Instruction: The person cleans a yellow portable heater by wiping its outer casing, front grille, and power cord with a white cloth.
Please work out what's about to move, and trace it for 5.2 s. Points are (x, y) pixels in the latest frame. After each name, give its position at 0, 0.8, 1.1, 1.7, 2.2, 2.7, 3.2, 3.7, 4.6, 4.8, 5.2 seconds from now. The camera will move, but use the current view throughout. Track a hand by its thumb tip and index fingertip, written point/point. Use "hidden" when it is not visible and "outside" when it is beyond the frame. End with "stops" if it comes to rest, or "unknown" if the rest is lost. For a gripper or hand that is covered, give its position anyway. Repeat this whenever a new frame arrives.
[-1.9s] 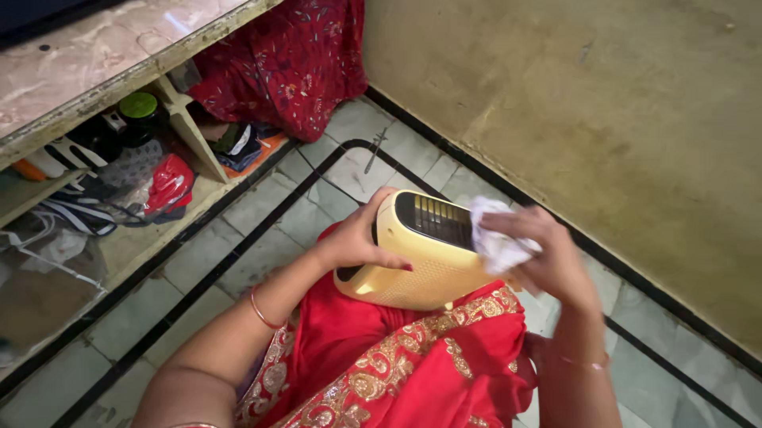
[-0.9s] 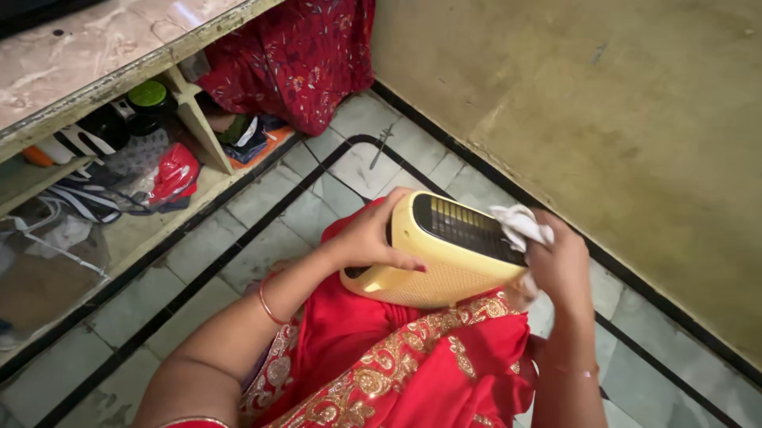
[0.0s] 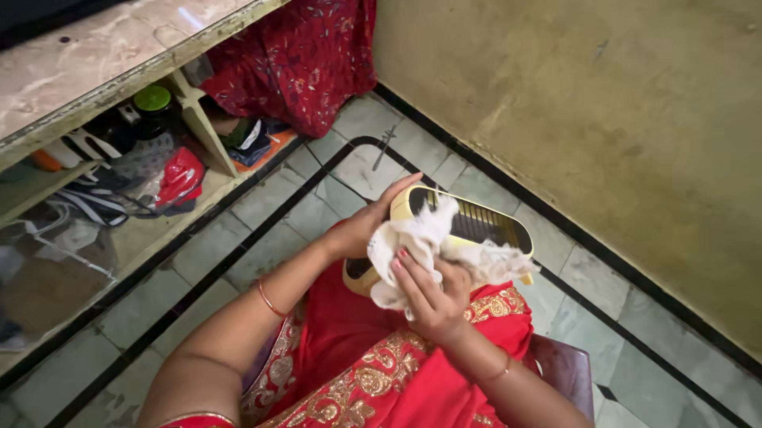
yellow portable heater: (438, 246) (450, 244) (443, 247) (433, 244) (432, 240) (433, 233) (428, 232) (415, 218) (450, 236) (490, 245) (470, 250)
white cloth: (419, 247) (390, 271) (416, 261) (467, 249) (510, 230) (426, 251) (493, 233) (403, 239) (497, 269) (556, 193) (546, 215)
left hand: (413, 253)/(418, 175) (405, 231)/(419, 193) (415, 249)/(419, 195) (431, 253)/(416, 194) (427, 245)/(408, 192) (420, 229)/(402, 185) (409, 216)/(391, 179) (389, 189)/(373, 165) (423, 257)/(421, 191) (427, 285)/(434, 211) (418, 265)/(426, 206)
right hand: (407, 281)/(399, 258) (392, 290)/(383, 268) (405, 291)/(421, 260) (453, 253)/(479, 238) (489, 239)/(523, 225) (422, 271)/(432, 236) (480, 247)/(502, 221) (392, 271)/(389, 225) (525, 216)/(505, 211) (589, 211)/(567, 209) (562, 240)/(556, 217)

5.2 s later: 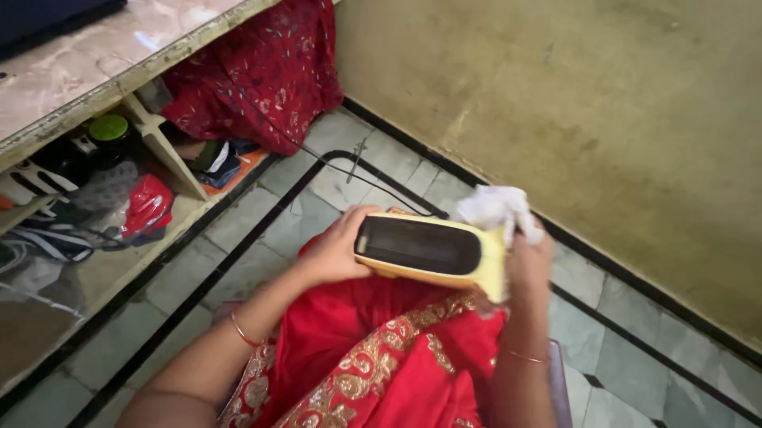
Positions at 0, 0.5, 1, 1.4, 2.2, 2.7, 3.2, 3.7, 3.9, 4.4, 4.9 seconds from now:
yellow portable heater: (429, 252) (408, 258) (399, 248) (396, 248) (400, 231) (410, 247) (440, 254) (407, 256) (403, 261) (397, 250) (397, 260)
white cloth: (498, 212) (406, 216) (444, 214) (405, 225) (475, 213) (500, 251) (541, 238) (459, 205) (358, 235) (351, 240) (483, 254)
left hand: (379, 271)/(381, 213) (398, 297)/(393, 224) (389, 277)/(381, 216) (386, 278)/(372, 218) (374, 261)/(353, 199) (370, 273)/(356, 206) (396, 281)/(384, 220) (395, 295)/(394, 216) (388, 297)/(386, 222) (376, 291)/(384, 224) (391, 303)/(395, 231)
right hand: (514, 234)/(506, 213) (415, 240)/(417, 208) (446, 236)/(451, 220) (410, 250)/(413, 228) (485, 225)/(487, 201) (511, 247)/(511, 228) (557, 241)/(548, 220) (472, 222)/(468, 200) (376, 270)/(380, 233) (386, 271)/(368, 235) (496, 246)/(499, 227)

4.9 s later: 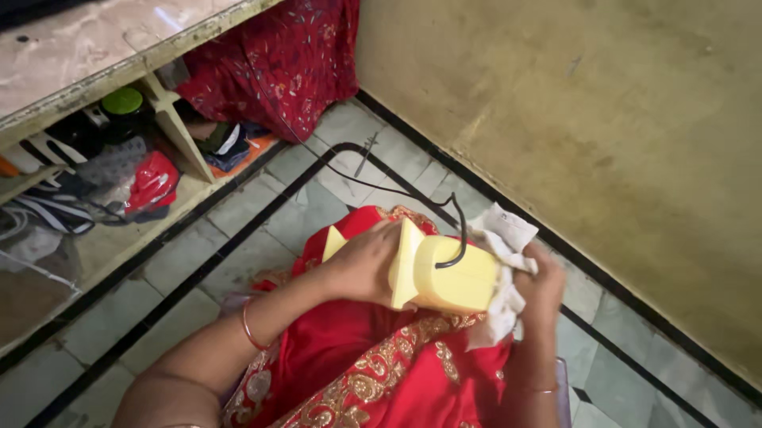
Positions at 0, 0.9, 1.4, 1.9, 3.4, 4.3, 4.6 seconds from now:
yellow portable heater: (423, 269) (365, 261) (364, 269) (441, 298) (398, 337) stops
white cloth: (502, 267) (427, 250) (492, 297) (672, 297) (541, 280) (478, 283) (430, 256)
black power cord with white plug: (393, 190) (434, 248) (452, 273) (570, 266) (490, 314) (422, 351) (424, 316)
left hand: (413, 312)/(423, 239) (367, 282)/(389, 215) (372, 286)/(401, 222) (428, 302)/(433, 214) (431, 292)/(424, 313) (390, 344)/(377, 358) (399, 324)/(395, 332)
right hand: (517, 261)/(522, 242) (431, 284)/(438, 230) (487, 292)/(461, 248) (601, 304)/(579, 266) (550, 290)/(529, 249) (497, 302)/(478, 269) (429, 282)/(429, 255)

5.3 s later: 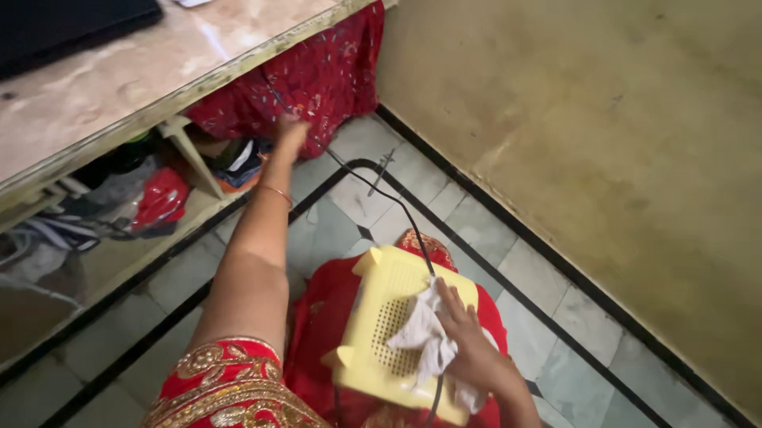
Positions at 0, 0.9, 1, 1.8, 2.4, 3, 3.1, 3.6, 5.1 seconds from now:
yellow portable heater: (402, 335) (402, 335) (402, 335) (402, 284) (431, 279) (431, 279) (431, 279) (431, 279) (424, 289)
white cloth: (429, 335) (455, 388) (454, 388) (461, 277) (507, 279) (409, 299) (397, 304) (504, 351) outside
black power cord with white plug: (402, 207) (416, 199) (416, 197) (391, 320) (421, 304) (374, 243) (373, 249) (419, 326) (440, 401)
left hand: (316, 117)/(310, 119) (297, 36)/(302, 27) (297, 36)/(302, 27) (391, 249)/(386, 213) (420, 289)/(416, 280) (402, 317)/(413, 299) (394, 313)/(406, 301) (389, 332)/(381, 330) (445, 232)/(427, 190)
right hand: (438, 366)/(422, 305) (462, 407)/(448, 354) (460, 416)/(445, 360) (454, 300)/(454, 278) (493, 282)/(512, 282) (391, 356)/(409, 293) (408, 325)/(397, 286) (501, 358)/(494, 337) outside

